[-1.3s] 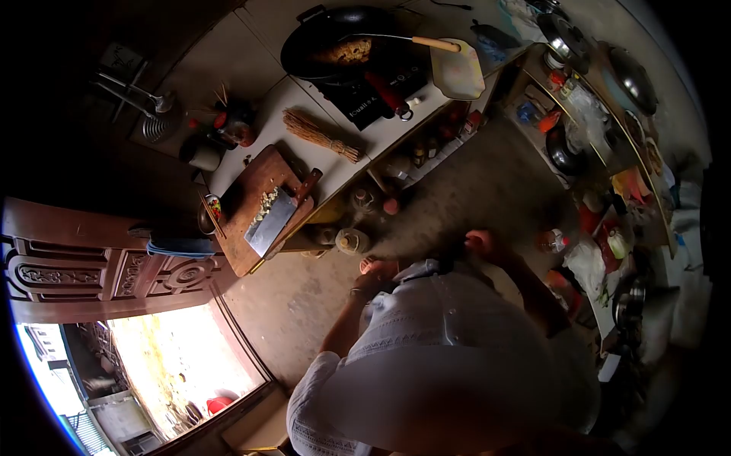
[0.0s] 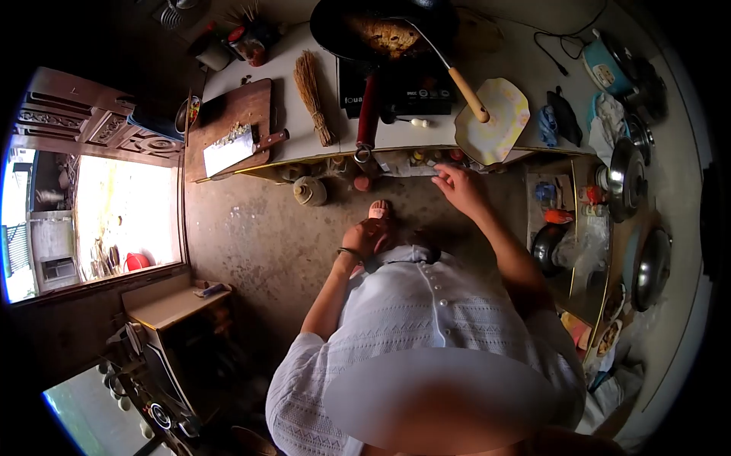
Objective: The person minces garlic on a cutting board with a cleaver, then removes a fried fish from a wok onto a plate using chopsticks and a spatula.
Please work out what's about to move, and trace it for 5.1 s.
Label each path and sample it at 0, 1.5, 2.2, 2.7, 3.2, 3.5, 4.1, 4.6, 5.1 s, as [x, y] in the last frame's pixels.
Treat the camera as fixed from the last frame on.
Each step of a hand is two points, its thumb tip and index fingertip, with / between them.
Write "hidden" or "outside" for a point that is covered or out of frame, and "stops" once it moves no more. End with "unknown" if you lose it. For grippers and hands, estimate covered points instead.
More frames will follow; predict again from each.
metal spatula with wooden handle: [443, 59] [443, 59] [400, 46] [452, 44] [467, 54] [461, 57] [468, 60] [472, 60] [485, 56]
left hand: [383, 234]/[382, 225] [309, 221]/[308, 216] [335, 211]/[332, 206] [335, 211]/[332, 205] [340, 211]/[337, 205] [340, 212]/[337, 207] [341, 217]/[340, 213] stops
right hand: [433, 179]/[436, 168] [405, 110]/[409, 115] [414, 107]/[419, 90] [484, 82]/[468, 53] [508, 98]/[493, 64] [503, 107]/[490, 73] [513, 110]/[501, 77] [513, 111]/[503, 77] [523, 111]/[516, 78]

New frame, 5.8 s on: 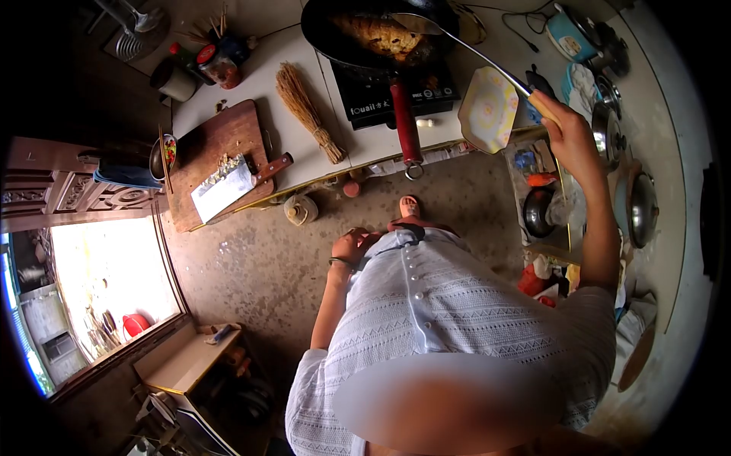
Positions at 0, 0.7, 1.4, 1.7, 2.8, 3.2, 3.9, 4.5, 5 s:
metal spatula with wooden handle: [503, 71] [520, 68] [498, 41] [499, 46] [519, 28] [490, 32] [403, 75] [401, 70] [436, 76]
pair of wooden chopsticks: [164, 160] [164, 160] [164, 160] [164, 160] [164, 160] [161, 159] [157, 159] [137, 142] [484, 106]
left hand: [374, 238]/[368, 234] [371, 239]/[372, 235] [377, 238]/[372, 234] [376, 237]/[370, 233] [370, 234]/[363, 229] [364, 234]/[360, 229] [173, 183]/[160, 189] [169, 169]/[173, 173] [452, 166]/[465, 181]
right hand: [548, 121]/[539, 91] [580, 115]/[567, 86] [549, 73]/[537, 52] [550, 79]/[537, 55] [590, 65]/[575, 38] [563, 70]/[550, 47] [452, 123]/[448, 99] [432, 123]/[429, 97] [458, 124]/[447, 103]

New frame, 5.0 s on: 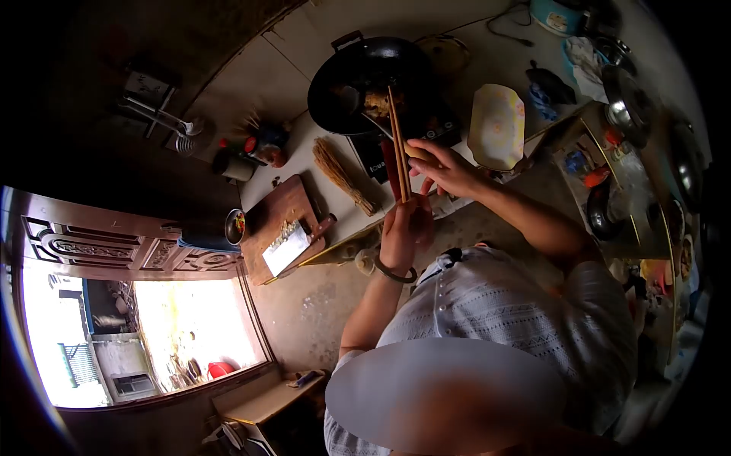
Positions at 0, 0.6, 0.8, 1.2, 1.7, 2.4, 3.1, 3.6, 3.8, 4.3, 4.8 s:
metal spatula with wooden handle: [383, 130] [411, 121] [411, 121] [411, 121] [381, 117] [332, 138] [345, 141] [378, 121] [375, 121] [360, 120] [370, 100]
pair of wooden chopsticks: [399, 145] [506, 111] [510, 115] [532, 109] [513, 100] [386, 92] [382, 93] [378, 94] [399, 53] [408, 77] [417, 78]
fried fish: [375, 103] [375, 103] [375, 103] [375, 103] [375, 103] [375, 103] [364, 97] [355, 92] [375, 94] [364, 101] [366, 101]
left hand: [407, 199]/[425, 208] [491, 178]/[505, 192] [494, 174]/[503, 192] [425, 164]/[450, 167] [383, 140]/[403, 132] [343, 179]/[343, 170] [354, 177]/[362, 177] [377, 152]/[391, 149] [372, 157]/[387, 154] [347, 154]/[368, 150] [351, 127]/[373, 130]
right hand: [411, 162]/[409, 145] [495, 178]/[483, 164] [502, 164]/[496, 151] [521, 129]/[525, 121] [518, 118]/[519, 114] [382, 95]/[381, 89] [364, 124]/[366, 120] [375, 100]/[372, 95] [392, 57]/[395, 55] [404, 77]/[405, 74] [411, 80]/[408, 77]

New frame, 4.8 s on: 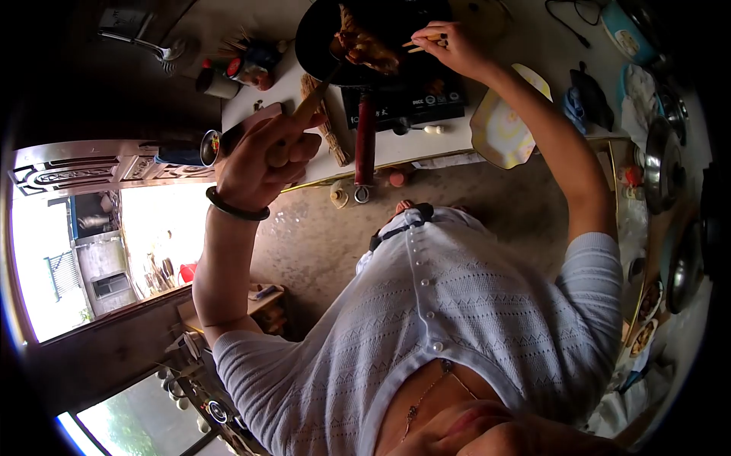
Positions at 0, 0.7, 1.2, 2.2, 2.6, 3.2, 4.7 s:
metal spatula with wooden handle: [324, 83] [335, 72] [333, 79] [341, 91] [352, 86] [356, 87] [358, 95]
pair of wooden chopsticks: [424, 42] [405, 35] [391, 30] [456, 63] [462, 67] [461, 67] [400, 78]
fried fish: [363, 46] [359, 38] [361, 36] [365, 38] [371, 32] stops
left hand: [293, 117]/[325, 120] [325, 107]/[343, 113] [340, 101]/[326, 129] [352, 120]/[340, 144] [358, 122]/[338, 137] [362, 119]/[343, 144] [373, 124]/[358, 146]
right hand: [416, 41]/[415, 36] [392, 35]/[394, 33] [377, 35]/[383, 33] [460, 61]/[458, 57] [472, 71]/[468, 65] [472, 72]/[468, 65] [397, 88]/[399, 83]

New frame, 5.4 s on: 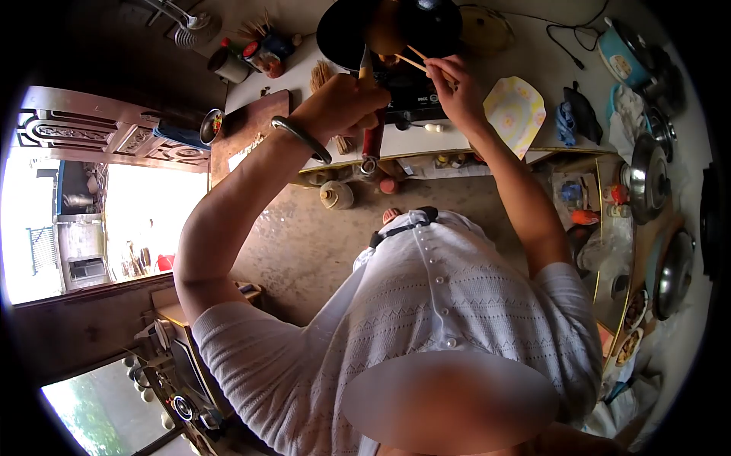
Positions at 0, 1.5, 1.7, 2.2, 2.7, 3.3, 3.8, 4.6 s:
metal spatula with wooden handle: [365, 59] [358, 67] [357, 64] [336, 59] [346, 73] [336, 88] [311, 90] [330, 103]
pair of wooden chopsticks: [425, 65] [438, 43] [439, 35] [404, 35] [414, 36] [413, 35] [409, 8] [412, 4]
fried fish: [386, 31] [373, 43] [375, 36] [353, 31] [361, 35] [335, 43] [304, 50] [315, 52]
left hand: [387, 96]/[376, 114] [381, 111]/[372, 130] [379, 108]/[367, 126] [353, 100]/[351, 109] [359, 127]/[354, 131] [362, 146]/[349, 147] [332, 145]/[324, 138] [355, 164]/[340, 152]
right hand: [430, 67]/[427, 63] [450, 44]/[446, 41] [437, 29]/[437, 29] [402, 26]/[404, 29] [412, 28]/[412, 29] [411, 24]/[412, 26] [404, 1]/[410, 0] outside

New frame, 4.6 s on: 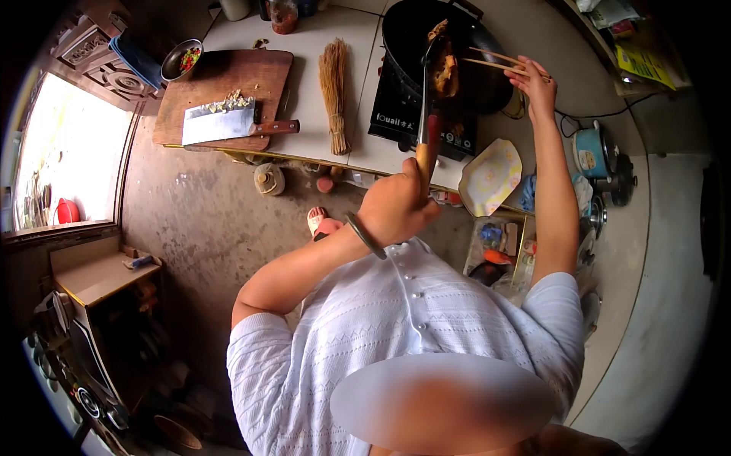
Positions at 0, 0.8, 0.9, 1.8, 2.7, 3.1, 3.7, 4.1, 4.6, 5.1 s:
metal spatula with wooden handle: [424, 123] [430, 118] [431, 116] [398, 104] [396, 103] [396, 103] [397, 105] [400, 105] [406, 95] [442, 85]
pair of wooden chopsticks: [503, 62] [476, 87] [481, 89] [496, 99] [500, 102] [500, 102] [500, 102] [499, 102] [498, 100] [508, 108]
fried fish: [443, 63] [435, 58] [436, 58] [452, 61] [454, 63] [454, 62] [454, 62] [455, 62] [459, 62] [480, 68]
left hand: [427, 202]/[410, 180] [429, 203]/[413, 168] [429, 201]/[414, 163] [403, 177]/[391, 142] [408, 175]/[391, 148] [407, 175]/[391, 148] [408, 176]/[393, 151] [410, 177]/[396, 152] [411, 146]/[408, 144] [403, 105]/[420, 111]
right hand: [528, 62]/[519, 59] [498, 91]/[489, 88] [505, 92]/[495, 90] [522, 103]/[510, 101] [527, 109]/[515, 107] unknown

